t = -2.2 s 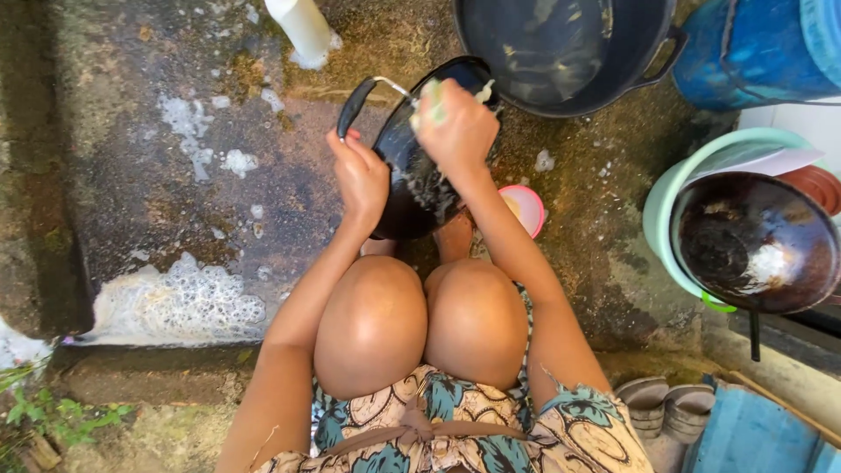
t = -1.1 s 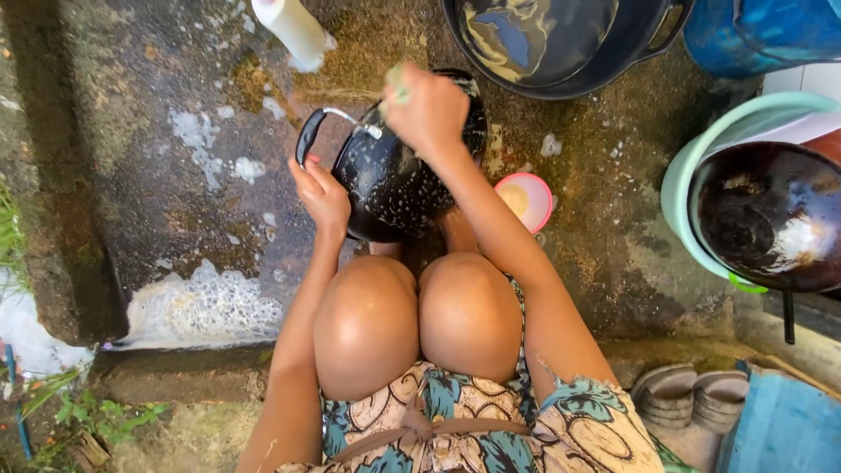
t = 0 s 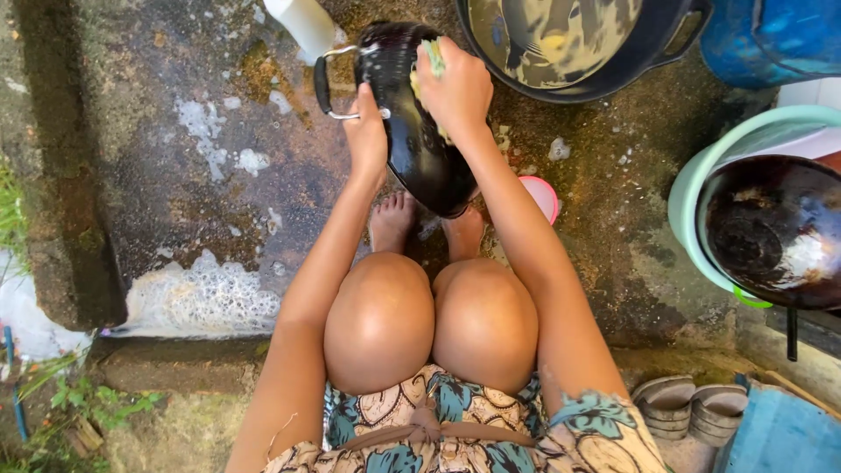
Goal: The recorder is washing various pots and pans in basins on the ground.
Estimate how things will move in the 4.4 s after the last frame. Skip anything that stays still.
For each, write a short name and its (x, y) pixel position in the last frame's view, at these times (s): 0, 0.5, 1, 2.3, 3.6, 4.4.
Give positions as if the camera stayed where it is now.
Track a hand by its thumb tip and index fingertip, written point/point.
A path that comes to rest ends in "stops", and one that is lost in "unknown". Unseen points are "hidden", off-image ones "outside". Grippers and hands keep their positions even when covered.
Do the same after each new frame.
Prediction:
black two-handled wok: (413, 118) (407, 133) (430, 173) (417, 179) (425, 179) (426, 184)
green and yellow sponge: (428, 68) (467, 136) (446, 169) (422, 134) (478, 115) (469, 119)
left hand: (365, 91)/(385, 105) (333, 112)/(345, 115) (355, 158)/(371, 169) (345, 192)/(359, 212) (349, 191)/(365, 211) (352, 192)/(366, 215)
right hand: (412, 60)/(429, 79) (457, 122)/(460, 135) (451, 148)/(457, 153) (425, 147)/(432, 126) (480, 117)/(476, 114) (471, 116)/(472, 119)

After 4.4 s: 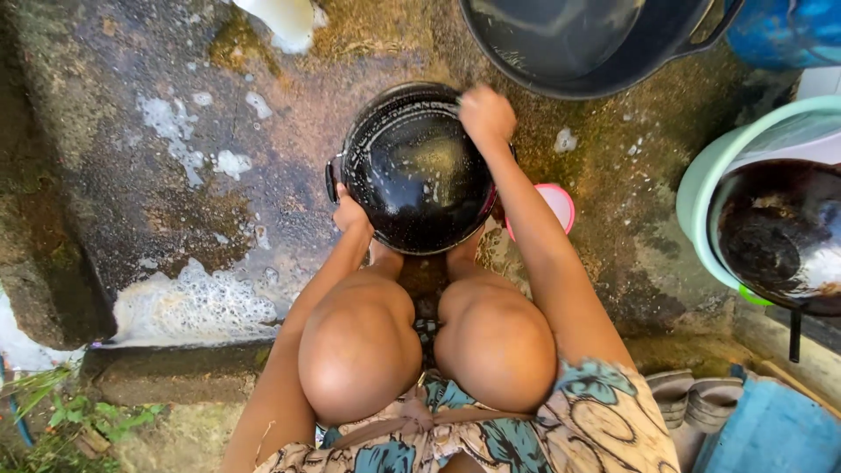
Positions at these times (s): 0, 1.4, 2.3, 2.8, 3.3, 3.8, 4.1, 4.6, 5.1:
black two-handled wok: (418, 168) (415, 172) (420, 161) (429, 166) (428, 155) (416, 145) (431, 131) (440, 129) (407, 148)
green and yellow sponge: (465, 100) (480, 137) (472, 216) (418, 176) (346, 123) (415, 48) (388, 87) (460, 213) (459, 254)
left hand: (337, 181)/(355, 203) (335, 186)/(360, 190) (334, 175)/(367, 170) (346, 180)/(375, 176) (344, 171)/(369, 166) (334, 151)/(364, 152) (337, 118)/(366, 142) (354, 124)/(377, 126) (366, 123)/(368, 125)
right hand: (468, 97)/(469, 99) (474, 133)/(479, 141) (490, 205)/(491, 216) (414, 182)/(422, 180) (345, 133)/(353, 125) (412, 50)/(411, 55) (337, 96)/(345, 92) (448, 230)/(444, 216) (442, 249)/(470, 259)

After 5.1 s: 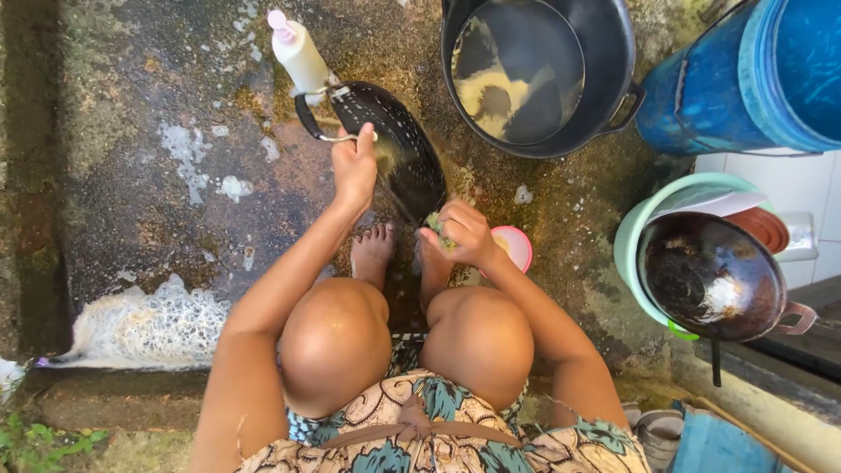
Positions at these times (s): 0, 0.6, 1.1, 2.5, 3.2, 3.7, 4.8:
black two-handled wok: (398, 151) (395, 198) (380, 185) (391, 178) (404, 193) (414, 194) (391, 190)
green and yellow sponge: (440, 229) (387, 139) (449, 146) (449, 183) (377, 124) (356, 163) hidden
left hand: (368, 127)/(369, 131) (384, 183)/(381, 192) (417, 195)/(402, 195) (327, 176)/(318, 169) (352, 185)/(351, 178) (355, 196)/(353, 180) (311, 175)/(306, 200)
right hand: (426, 224)/(450, 232) (370, 140)/(379, 135) (434, 136)/(432, 141) (447, 163)/(442, 176) (360, 121)/(365, 128) (346, 149)/(358, 158) (494, 206)/(506, 187)

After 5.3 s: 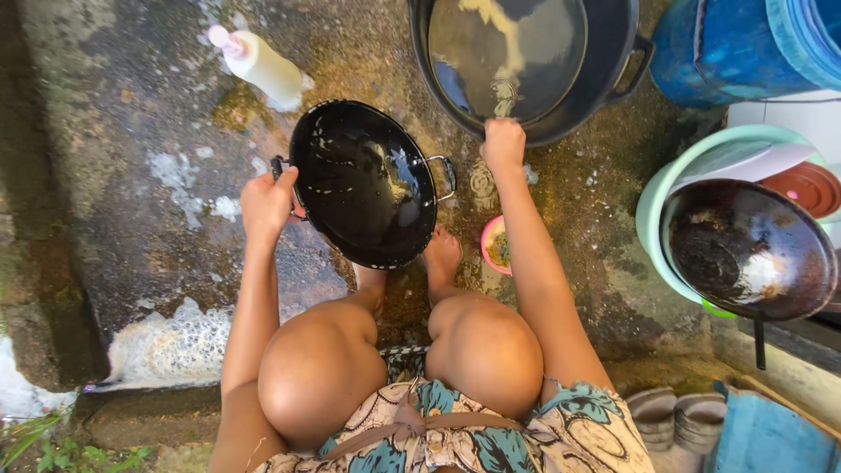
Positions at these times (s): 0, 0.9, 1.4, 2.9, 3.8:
black two-handled wok: (364, 184) (347, 166) (353, 164) (336, 153) (300, 121)
large black plastic basin with handles: (523, 39) (506, 104) stops
left hand: (294, 165)/(295, 194) (291, 113)/(287, 153) (294, 106)/(288, 145) (281, 154)/(276, 189) (302, 193)/(271, 227)
right hand: (494, 139)/(491, 133) (500, 146)/(483, 167) (439, 72)/(409, 65) (484, 131)/(477, 126) (530, 132)/(519, 134)

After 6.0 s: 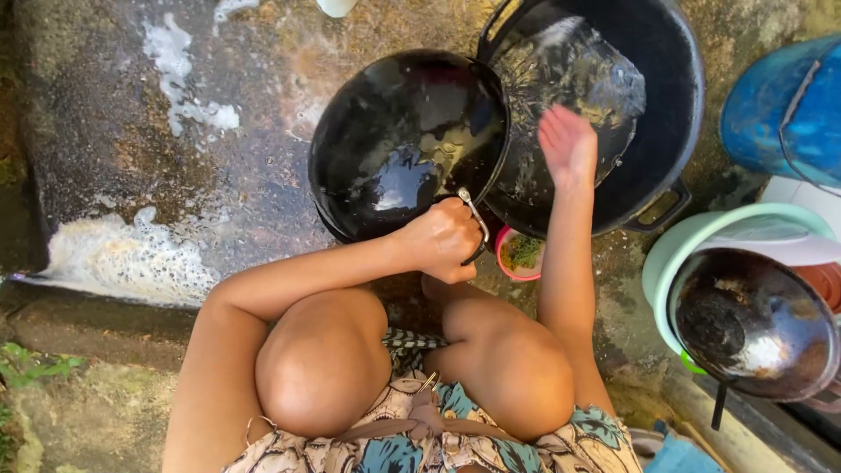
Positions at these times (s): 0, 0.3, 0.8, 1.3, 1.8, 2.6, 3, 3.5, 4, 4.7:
black two-handled wok: (409, 147) (408, 145) (409, 146) (416, 154) (420, 156) (563, 80) (537, 58) (528, 92) (532, 106) (532, 110)
left hand: (468, 268)/(457, 244) (466, 269)/(456, 246) (473, 225)/(470, 197) (445, 160)/(456, 125) (341, 100)/(344, 93) (545, 34)/(487, 74) (462, 6)/(429, 46) (489, 102)/(507, 51) (499, 124)/(516, 65) (497, 129)/(516, 66)
right hand: (569, 119)/(554, 110) (577, 132)/(562, 129) (501, 152)/(478, 163) (496, 152)/(474, 159) (497, 161)/(497, 186) (634, 106)/(635, 95) (585, 128)/(574, 120) (499, 94)/(518, 52) (507, 108)/(529, 72) (508, 112)/(527, 78)

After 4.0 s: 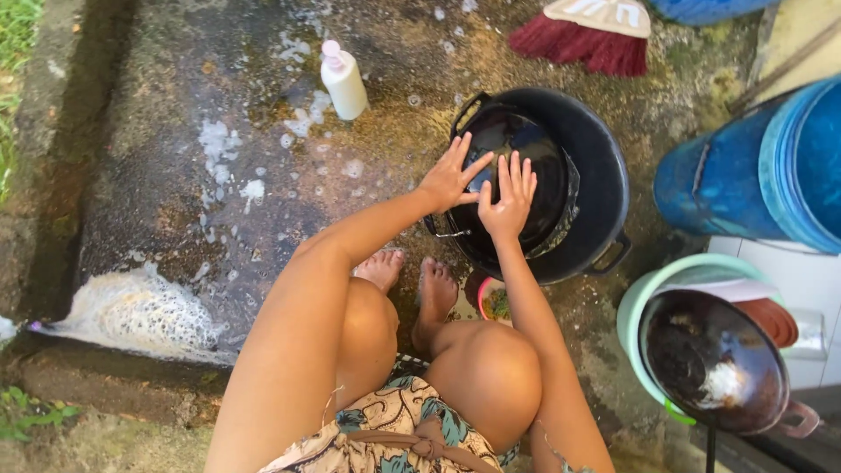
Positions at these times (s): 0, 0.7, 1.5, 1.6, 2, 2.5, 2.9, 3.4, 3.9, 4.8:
black two-handled wok: (506, 181) (506, 184) (507, 184) (510, 184) (501, 192) (498, 181) (490, 177) (498, 168) (488, 163) (503, 167)
left hand: (481, 197)/(491, 154) (479, 201)/(491, 154) (474, 200)/(489, 155) (473, 199)/(488, 155) (435, 194)/(412, 193) (434, 143)/(418, 156) (449, 151)/(429, 152) (453, 153)/(423, 158) (436, 148)/(411, 172) (452, 160)/(430, 190)
right hand: (487, 181)/(501, 155) (488, 183)/(500, 159) (487, 184)/(501, 159) (486, 184)/(501, 159) (545, 205)/(545, 193) (568, 213)/(561, 212) (496, 148)/(507, 126) (567, 188)/(555, 176) (531, 222)/(532, 214) (428, 234)/(448, 207)

